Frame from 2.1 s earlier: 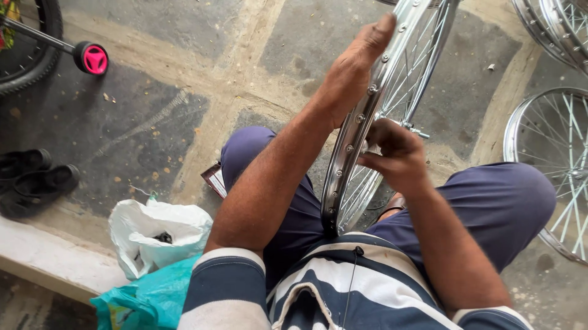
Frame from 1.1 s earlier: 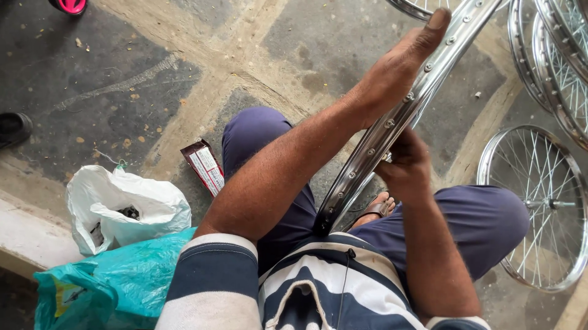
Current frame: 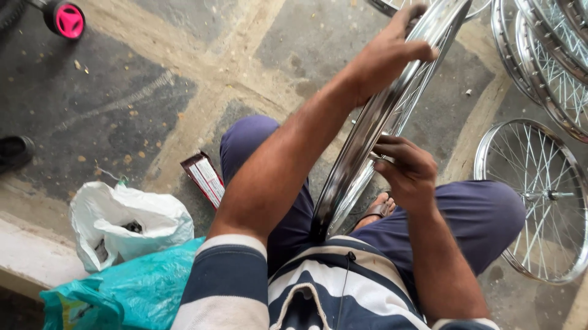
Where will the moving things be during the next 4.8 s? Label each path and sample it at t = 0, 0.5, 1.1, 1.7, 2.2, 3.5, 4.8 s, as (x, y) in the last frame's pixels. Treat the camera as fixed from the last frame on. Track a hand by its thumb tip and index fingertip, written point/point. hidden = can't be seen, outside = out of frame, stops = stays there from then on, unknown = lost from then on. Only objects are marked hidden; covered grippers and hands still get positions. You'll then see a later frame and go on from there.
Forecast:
chrome spoked bicycle wheel: (386, 115) (387, 115) (388, 117) (389, 117) (391, 120) (396, 115) (400, 131)
left hand: (440, 51)/outside (430, 67)/(413, 11) (430, 66)/(414, 14) (437, 67)/(420, 18) (438, 68)/(422, 18) (425, 71)/(416, 20) (418, 73)/(412, 33)
right hand: (375, 160)/(377, 147) (382, 152)/(378, 141) (365, 162)/(368, 140) (369, 158)/(376, 129) (378, 162)/(376, 138) (359, 154)/(368, 137) (383, 158)/(376, 152)

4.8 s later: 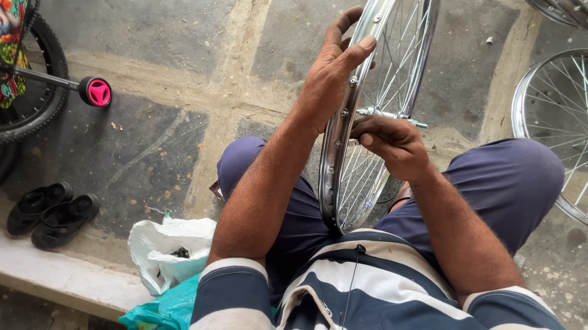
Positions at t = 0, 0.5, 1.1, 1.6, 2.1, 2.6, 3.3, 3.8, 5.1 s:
chrome spoked bicycle wheel: (375, 110) (372, 107) (361, 100) (364, 99) (367, 97) (367, 101) (374, 102) (360, 105) (355, 103)
small metal spoke wrench: (355, 141) (353, 144) (361, 138) (366, 137) (366, 138) (367, 139) hidden hidden hidden
left hand: (364, 51)/(355, 12) (360, 49)/(351, 12) (364, 33)/(359, 1) (369, 29)/outside (369, 29)/outside (374, 31)/outside (397, 38)/outside (370, 61)/(345, 1) (374, 59)/(348, 2)
right hand: (364, 142)/(355, 138) (345, 149)/(347, 119) (357, 150)/(356, 129) (360, 147)/(355, 114) (365, 143)/(363, 126) (356, 147)/(358, 129) (355, 161)/(358, 147) (359, 139)/(351, 134) (351, 154)/(348, 125)

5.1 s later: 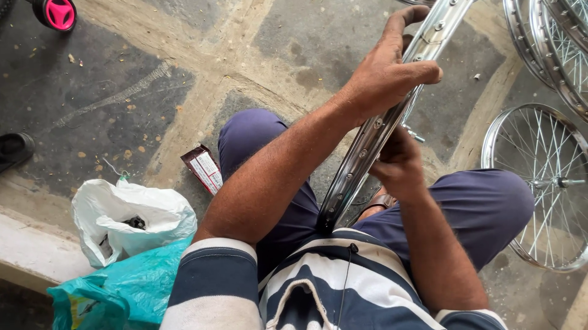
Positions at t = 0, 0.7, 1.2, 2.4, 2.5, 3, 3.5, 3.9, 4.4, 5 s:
chrome spoked bicycle wheel: (388, 115) (386, 115) (387, 115) (390, 114) (390, 112) (394, 111) (395, 114) (398, 112) (394, 118) (412, 124)
left hand: (428, 77)/(415, 10) (434, 73)/(418, 8) (416, 83)/(413, 5) (439, 35)/(425, 12) (432, 31)/(421, 11) (423, 36)/(426, 15) (431, 33)/(430, 13) (440, 33)/(436, 9) (450, 64)/(434, 23) (423, 47)/(407, 41)
right hand: (368, 164)/(372, 134) (388, 160)/(382, 141) (373, 156)/(380, 140) (367, 159)/(374, 125) (369, 165)/(372, 136) (376, 162)/(377, 135) (381, 167)/(382, 135) (376, 171)/(380, 138) (389, 162)/(396, 144) (361, 167)/(364, 142)

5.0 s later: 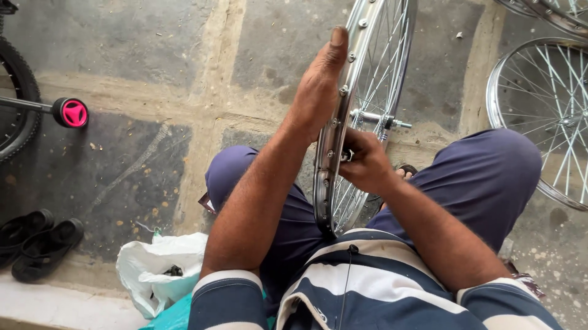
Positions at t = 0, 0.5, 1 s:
chrome spoked bicycle wheel: (365, 112) (343, 114) (338, 114)
left hand: (330, 47)/(337, 38) (320, 45)/(347, 37) (323, 44)/(350, 35)
right hand: (332, 167)/(328, 143) (342, 167)/(339, 148) (330, 162)/(324, 133)

